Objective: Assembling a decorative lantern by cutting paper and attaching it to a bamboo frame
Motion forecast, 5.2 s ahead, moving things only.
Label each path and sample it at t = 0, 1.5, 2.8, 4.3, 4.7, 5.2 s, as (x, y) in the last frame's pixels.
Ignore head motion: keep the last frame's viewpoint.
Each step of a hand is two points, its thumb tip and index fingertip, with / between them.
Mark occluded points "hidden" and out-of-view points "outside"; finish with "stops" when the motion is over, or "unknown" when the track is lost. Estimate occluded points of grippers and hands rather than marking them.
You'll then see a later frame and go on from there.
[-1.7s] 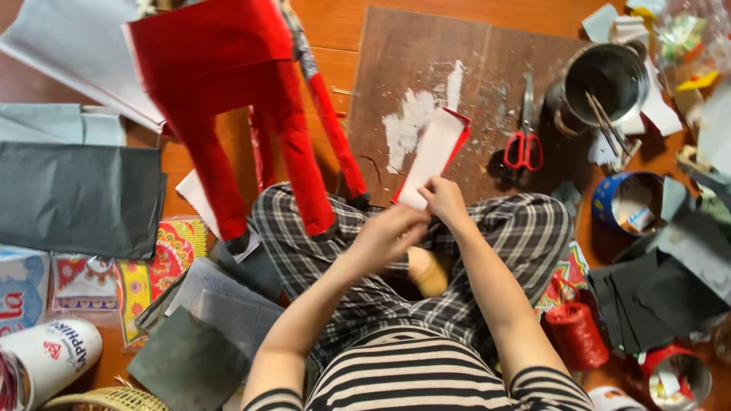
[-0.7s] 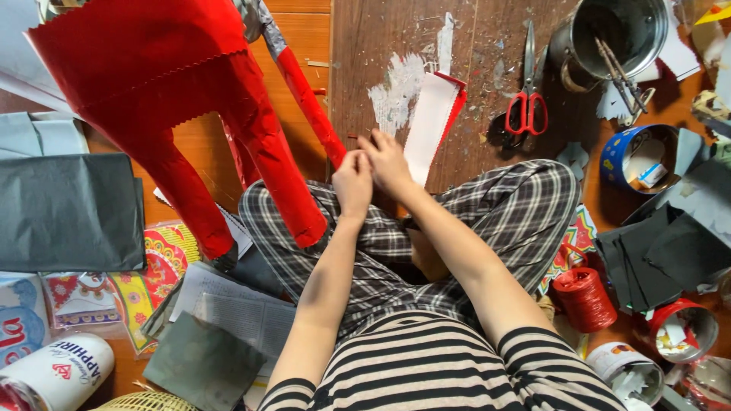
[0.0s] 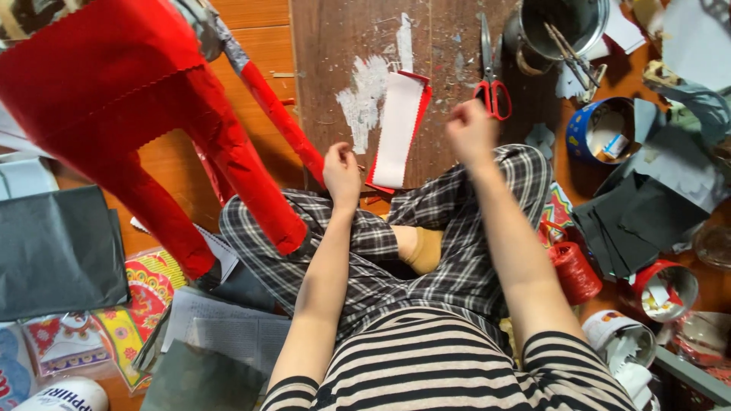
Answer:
red and white serrated paper strip: (397, 130) (397, 130) (403, 154) (378, 138) stops
wooden glue stick: (567, 55) (567, 55) (567, 55) (531, 55) (530, 58) (515, 68)
left hand: (350, 155)/(350, 147) (363, 172)/(360, 160) (398, 188)/(371, 176) (371, 162)/(373, 157) stops
right hand: (452, 125)/(448, 118) (551, 126)/(560, 118) (534, 141)/(539, 133) (517, 100)/(529, 80) (527, 92)/(519, 81) (504, 101)/(508, 90)

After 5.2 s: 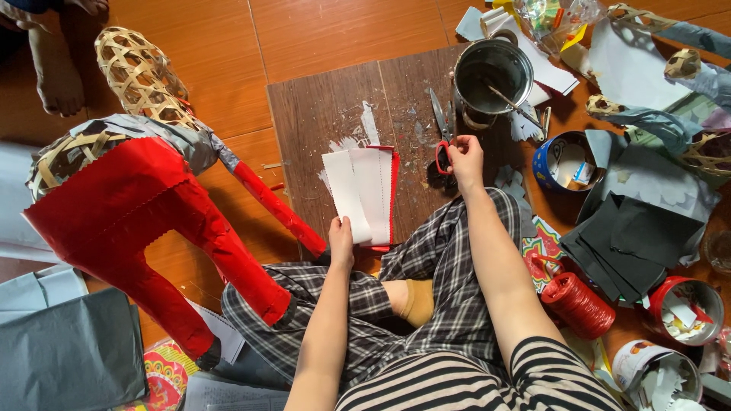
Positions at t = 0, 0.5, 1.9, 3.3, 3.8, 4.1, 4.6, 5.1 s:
red and white serrated paper strip: (346, 196) (345, 194) (344, 185) (355, 195) (357, 204) (350, 203) (341, 236) (318, 255)
wooden glue stick: (455, 120) (455, 103) hidden hidden (463, 112) (470, 113) (483, 116) (483, 116)
left hand: (345, 214)/(348, 214) (345, 213)/(346, 212) (345, 212)/(349, 214) (355, 224)/(355, 223) (358, 224)/(360, 222) (352, 223)/(361, 218) (316, 249)/(317, 234) (288, 297)/(279, 301)
right hand: (452, 148)/(454, 138) (464, 136)/(458, 127) (404, 272)/(394, 259) (394, 187)/(388, 174) (498, 113)/(479, 110) (485, 132)/(471, 124) (356, 246)/(356, 245) (331, 267)/(320, 249)

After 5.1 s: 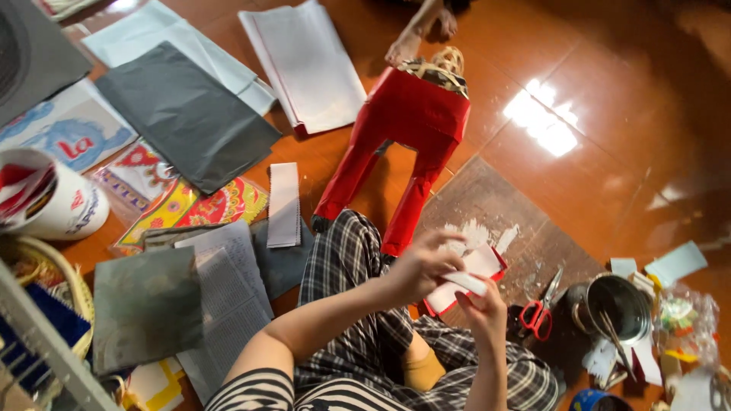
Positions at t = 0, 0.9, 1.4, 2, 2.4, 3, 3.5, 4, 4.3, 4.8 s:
red paper and bamboo horse lantern: (411, 120) (411, 120) (420, 126) (418, 121) (422, 122) (422, 114) (443, 102) (426, 121) (436, 119) (440, 121)
red and white serrated paper strip: (463, 281) (432, 98) (432, 99) (426, 98) (429, 104) (427, 98) (413, 131) (409, 229) (417, 221) (418, 221)
left hand: (455, 279)/(454, 275) (381, 81)/(398, 65) (384, 84)/(397, 78) (379, 92)/(390, 87) (368, 80)/(376, 76) (362, 156)/(365, 128) (370, 202)/(365, 169) (385, 187)/(382, 160) (343, 192)/(341, 169) (362, 196)/(359, 179)
right hand: (455, 296)/(463, 279) (483, 117)/(478, 125) (474, 125)/(481, 110) (473, 124)/(466, 115) (469, 136)/(453, 138) (445, 178)/(440, 164) (410, 231)/(416, 197) (396, 232)/(403, 211) (398, 231)/(400, 216) (397, 231)/(400, 219)

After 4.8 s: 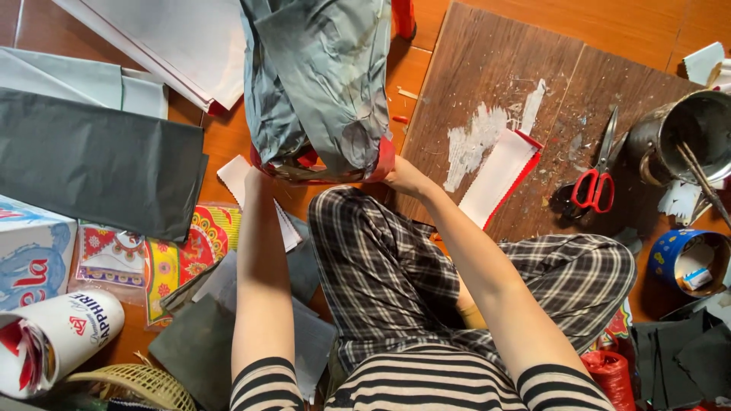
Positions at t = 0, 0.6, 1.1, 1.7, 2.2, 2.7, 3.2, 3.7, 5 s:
red paper and bamboo horse lantern: (320, 63) (249, 76) stops
red and white serrated paper strip: (497, 179) (472, 191) (468, 194) (457, 188) (432, 176) (432, 176) (427, 173) (419, 165) (421, 159)
wooden glue stick: (701, 180) (701, 180) (701, 180) (701, 180) (676, 177) (687, 157) (621, 154) (439, 158) (450, 150)
left hand: (304, 176)/(289, 156) (302, 205)/(291, 200) (424, 206)/(424, 201) (414, 204)/(414, 196) (412, 202)/(409, 189) (411, 197)/(408, 190) (414, 195)/(408, 188) (416, 190)/(412, 186) (410, 186)/(407, 186)
right hand: (367, 180)/(364, 161) (448, 224)/(461, 228) (431, 221)/(440, 211) (426, 227)/(427, 214) (654, 175)/(655, 176) (644, 180)/(645, 175) (579, 179)/(574, 170) (454, 189)/(447, 170) (446, 193)/(446, 172)

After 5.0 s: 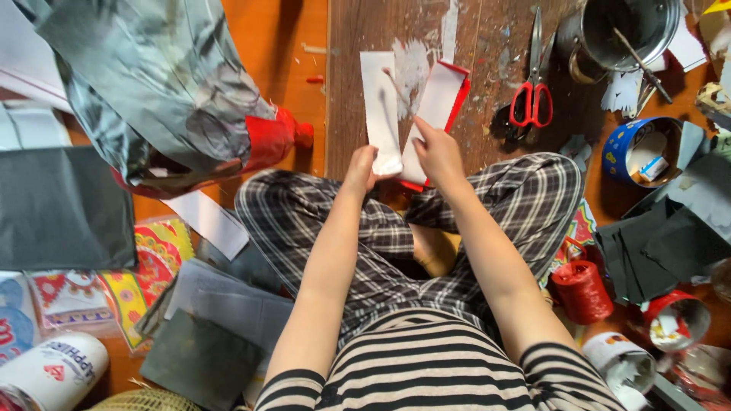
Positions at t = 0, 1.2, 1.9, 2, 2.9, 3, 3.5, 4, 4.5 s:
red and white serrated paper strip: (380, 112) (376, 115) (382, 141) (382, 144) (189, 223) (191, 223) (207, 221) (209, 215) (208, 223)
wooden glue stick: (400, 94) hidden (616, 115) (596, 119) stops
left hand: (379, 144)/(377, 144) (367, 168)/(369, 147) (390, 178)/(387, 178) (390, 175)/(388, 177) (87, 251)/(108, 245) (82, 243)/(110, 237) (90, 213)/(122, 210) (99, 210)/(125, 207) (95, 225)/(121, 225)
right hand: (414, 142)/(409, 119) (428, 114)/(418, 102) (597, 117)/(587, 103) (568, 110)/(540, 104) (259, 187)/(253, 180) (254, 187)/(249, 174) (252, 191)/(252, 186) (252, 188)/(252, 179) (260, 184)/(262, 182)

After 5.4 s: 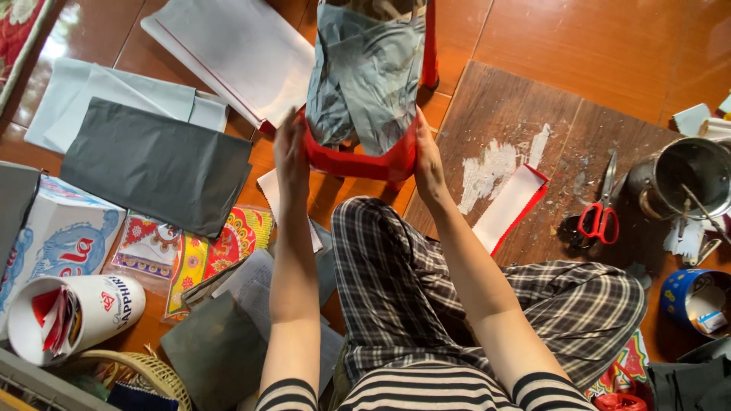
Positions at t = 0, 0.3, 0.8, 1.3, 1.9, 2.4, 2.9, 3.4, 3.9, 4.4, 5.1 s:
red and white serrated paper strip: (507, 210) (507, 210) (507, 210) (507, 210) (500, 190) (490, 206) (490, 206) (490, 206) (490, 206) (490, 206) (462, 186)
wooden glue stick: (684, 219) (684, 219) (684, 219) (684, 219) (684, 219) (684, 219) (684, 219) (665, 216) (647, 199) (624, 183) (602, 164)
left hand: (299, 127)/(301, 108) (294, 139)/(305, 106) (278, 126)/(291, 113) (455, 225)/(451, 213) (438, 214)/(436, 204) (442, 210)/(452, 197) (459, 208)/(470, 195) (503, 344)/outside (501, 242)/(507, 233) (450, 237)/(445, 229) (438, 214)/(431, 213)
right hand: (424, 129)/(418, 102) (406, 110)/(416, 74) (420, 135)/(432, 104) (476, 226)/(480, 211) (452, 206)/(458, 204) (610, 253)/(658, 232) (602, 240)/(634, 222) (636, 222)/(646, 213) (641, 236)/(640, 226) (600, 216)/(590, 209) (581, 215)/(582, 204)

